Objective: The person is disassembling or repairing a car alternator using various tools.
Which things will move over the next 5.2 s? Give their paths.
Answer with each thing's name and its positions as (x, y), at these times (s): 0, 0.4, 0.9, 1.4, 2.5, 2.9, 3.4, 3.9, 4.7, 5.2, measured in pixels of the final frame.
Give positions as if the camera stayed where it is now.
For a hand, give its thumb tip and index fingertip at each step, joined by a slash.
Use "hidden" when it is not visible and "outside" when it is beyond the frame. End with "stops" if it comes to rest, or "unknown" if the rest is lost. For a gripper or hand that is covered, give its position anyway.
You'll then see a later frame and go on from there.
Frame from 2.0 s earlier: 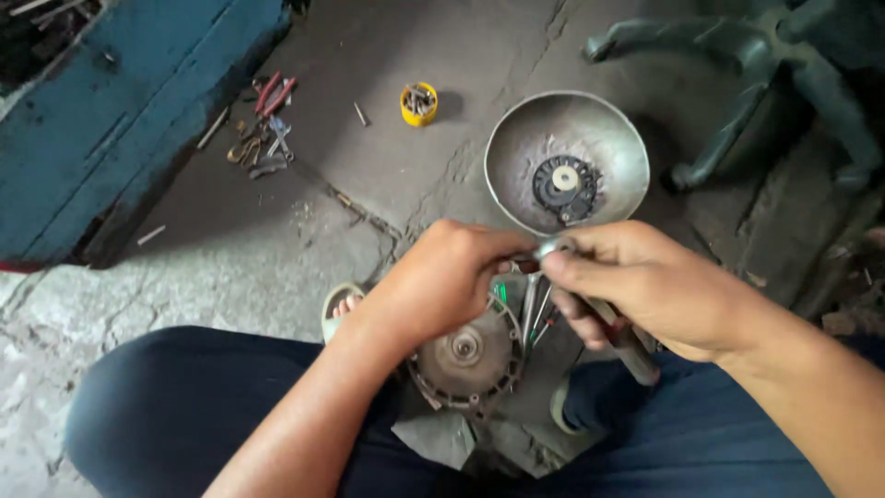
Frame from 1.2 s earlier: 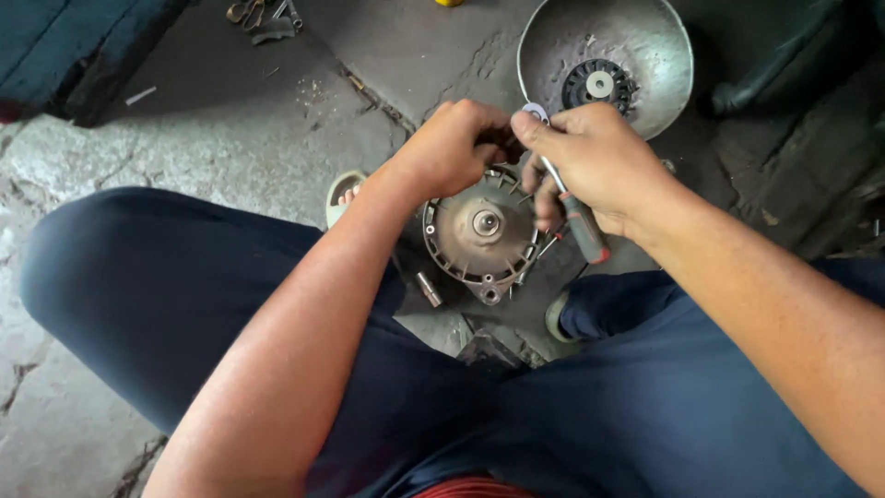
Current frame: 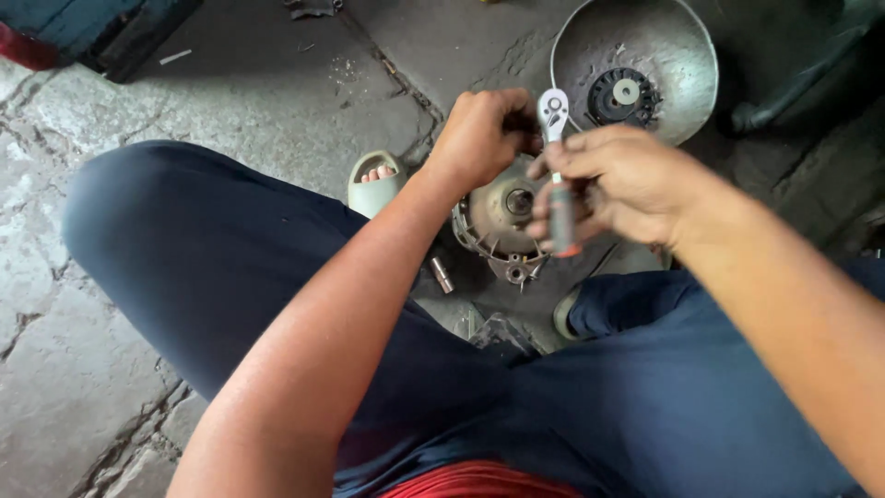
ratchet wrench with grey and red handle: (557, 177) (564, 163) (529, 202) (531, 233) (532, 230) (572, 181) (544, 228) (578, 175) (550, 203) (559, 160)
round metal alternator: (512, 210) (509, 234) stops
left hand: (530, 138)/(536, 120) (530, 84)/(546, 68) (545, 125)/(550, 155) (526, 151)/(530, 179) (505, 152)/(527, 169) (503, 158)/(505, 180) (503, 164)/(508, 182) (511, 160)/(511, 178) (495, 149)/(496, 169) (490, 146)/(497, 169)
right hand: (551, 145)/(537, 172) (557, 129)/(534, 160) (532, 205)/(522, 197) (547, 237)/(535, 233) (591, 234)/(561, 225) (677, 141)/(627, 155) (621, 221)/(560, 232) (663, 143)/(623, 143) (611, 194)/(554, 210) (616, 130)/(578, 144)

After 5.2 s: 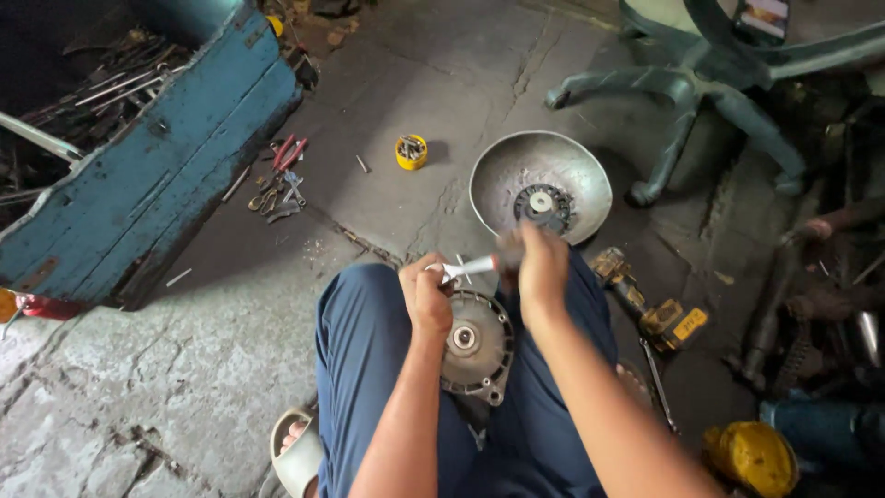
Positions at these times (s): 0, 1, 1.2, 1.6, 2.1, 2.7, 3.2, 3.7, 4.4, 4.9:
ratchet wrench with grey and red handle: (489, 263) (496, 305) (501, 271) (490, 252) (498, 289) (489, 263) (415, 294) (399, 287) (436, 321) (460, 305)
left hand: (437, 267)/(449, 281) (449, 268)/(455, 282) (446, 263)/(452, 279) (440, 261)/(448, 280) (445, 269)/(448, 281) (441, 266)/(446, 280) (437, 273)/(450, 263) (391, 294)/(402, 273) (449, 269)/(433, 269) (455, 252)/(445, 277)
right hand: (518, 233)/(498, 248) (539, 302)/(502, 321) (547, 234)/(523, 243) (514, 213)/(493, 228) (542, 258)/(518, 270) (522, 220)/(503, 246) (397, 318)/(385, 318) (397, 280)/(378, 284) (434, 289)/(427, 326) (437, 309)/(445, 266)

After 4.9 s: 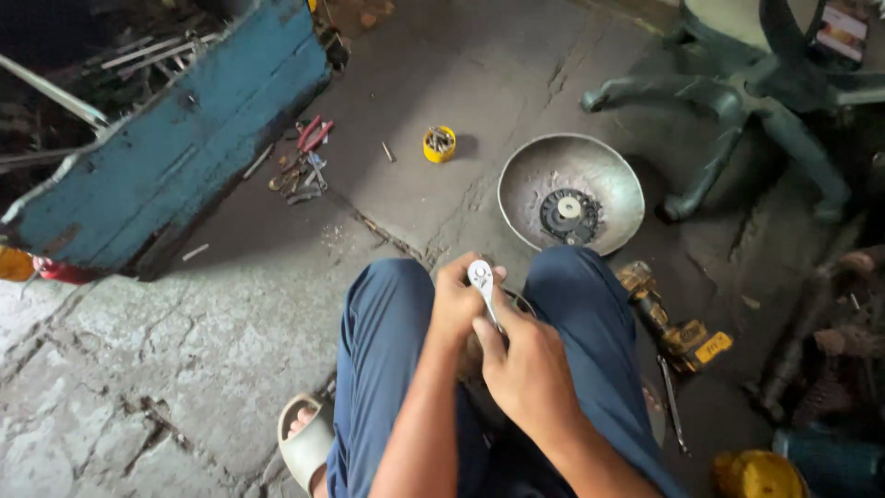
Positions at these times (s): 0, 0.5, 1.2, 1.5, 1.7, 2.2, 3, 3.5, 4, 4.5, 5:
ratchet wrench with grey and red handle: (495, 318) (499, 316) (520, 279) (488, 316) (499, 318) (523, 277) (498, 314) (539, 288) (532, 286) (510, 335) (528, 257)
left hand: (490, 261)/(477, 286) (467, 251)/(503, 234) (500, 263)/(511, 294) (492, 265)/(494, 284) (489, 267)/(484, 289) (487, 269)/(499, 286) (489, 259)/(484, 280) (489, 253)/(491, 276) (479, 264)/(478, 289) (476, 279)/(475, 297) (475, 267)/(476, 287)
right hand: (477, 324)/(488, 279) (480, 329)/(486, 293) (513, 299)/(501, 269) (467, 315)/(471, 289) (479, 312)/(486, 274) (518, 293)/(497, 267) (488, 283)/(484, 318) (513, 263)/(525, 297) (530, 276)/(537, 289) (530, 342)/(519, 322) (551, 208)/(533, 240)

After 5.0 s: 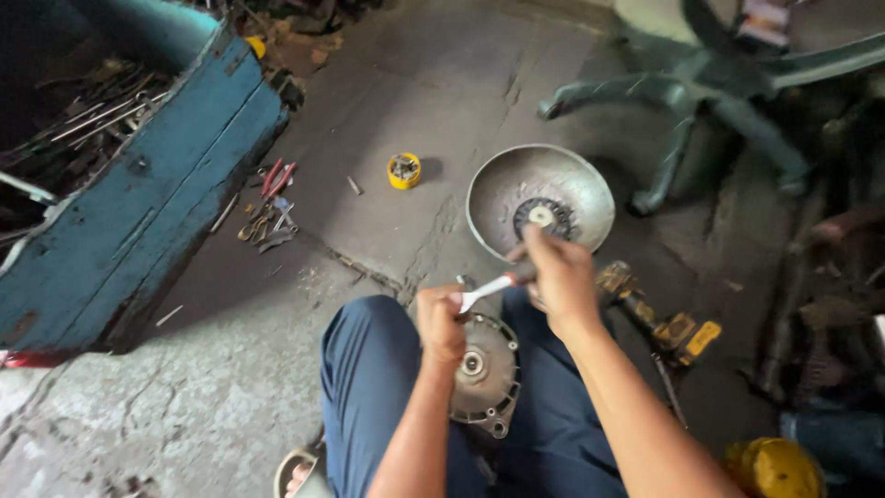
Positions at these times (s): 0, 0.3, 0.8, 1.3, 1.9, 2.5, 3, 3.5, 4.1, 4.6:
ratchet wrench with grey and red handle: (506, 281) (503, 353) (514, 295) (502, 276) (513, 314) (497, 362) (483, 255) (502, 342) (508, 349) (523, 318)
left hand: (455, 296)/(460, 317) (459, 301)/(465, 321) (451, 295)/(457, 316) (468, 300)/(466, 319) (454, 292)/(462, 313) (447, 292)/(461, 318) (494, 305)/(482, 314) (478, 299)/(466, 317) (479, 298)/(467, 318) (481, 292)/(474, 308)
right hand: (520, 230)/(507, 264) (558, 326)/(521, 342) (543, 251)/(526, 265) (541, 232)/(530, 244) (558, 294)/(532, 305) (550, 356)/(536, 377) (478, 205)/(477, 228) (546, 334)/(544, 360) (557, 338)/(553, 352) (550, 295)/(552, 323)

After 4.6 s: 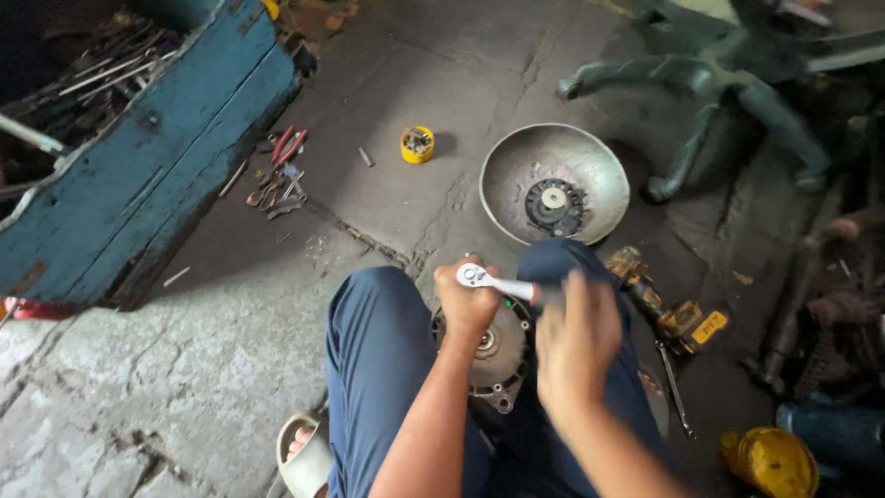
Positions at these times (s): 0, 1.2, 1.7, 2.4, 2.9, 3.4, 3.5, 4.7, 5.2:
ratchet wrench with grey and red handle: (528, 290) (527, 302) (528, 266) (497, 323) (506, 314) (514, 283) (510, 306) (510, 237) (522, 287)
right hand: (556, 269)/(557, 296) (563, 287)/(560, 307) (554, 246)/(549, 264) (541, 326)/(546, 340) (549, 317)/(556, 329) (552, 281)/(555, 287) (547, 315)/(552, 324) (538, 214)/(535, 213) (566, 278)/(561, 275)

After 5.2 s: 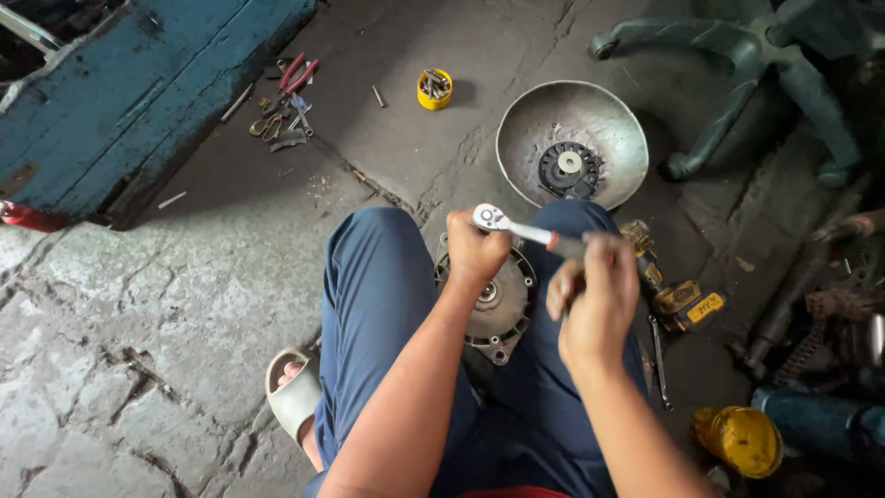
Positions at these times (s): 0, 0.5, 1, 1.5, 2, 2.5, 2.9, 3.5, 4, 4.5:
ratchet wrench with grey and red handle: (546, 239) (546, 237) (550, 202) (545, 247) (553, 224) (550, 229) (551, 198) (512, 270) (545, 223) (545, 207)
left hand: (504, 222)/(503, 227) (504, 217)/(500, 226) (507, 214)/(500, 225) (505, 217)/(499, 229) (508, 217)/(503, 227) (502, 226)/(501, 231) (457, 229)/(464, 198) (477, 231)/(482, 214) stops
right hand: (596, 234)/(590, 231) (585, 241)/(582, 239) (605, 180)/(599, 187) (585, 258)/(582, 263) (590, 212)/(581, 217) (599, 222)/(585, 210) (594, 171)/(570, 170) (553, 275)/(544, 279) (559, 212)/(566, 230) (576, 200)/(578, 206)

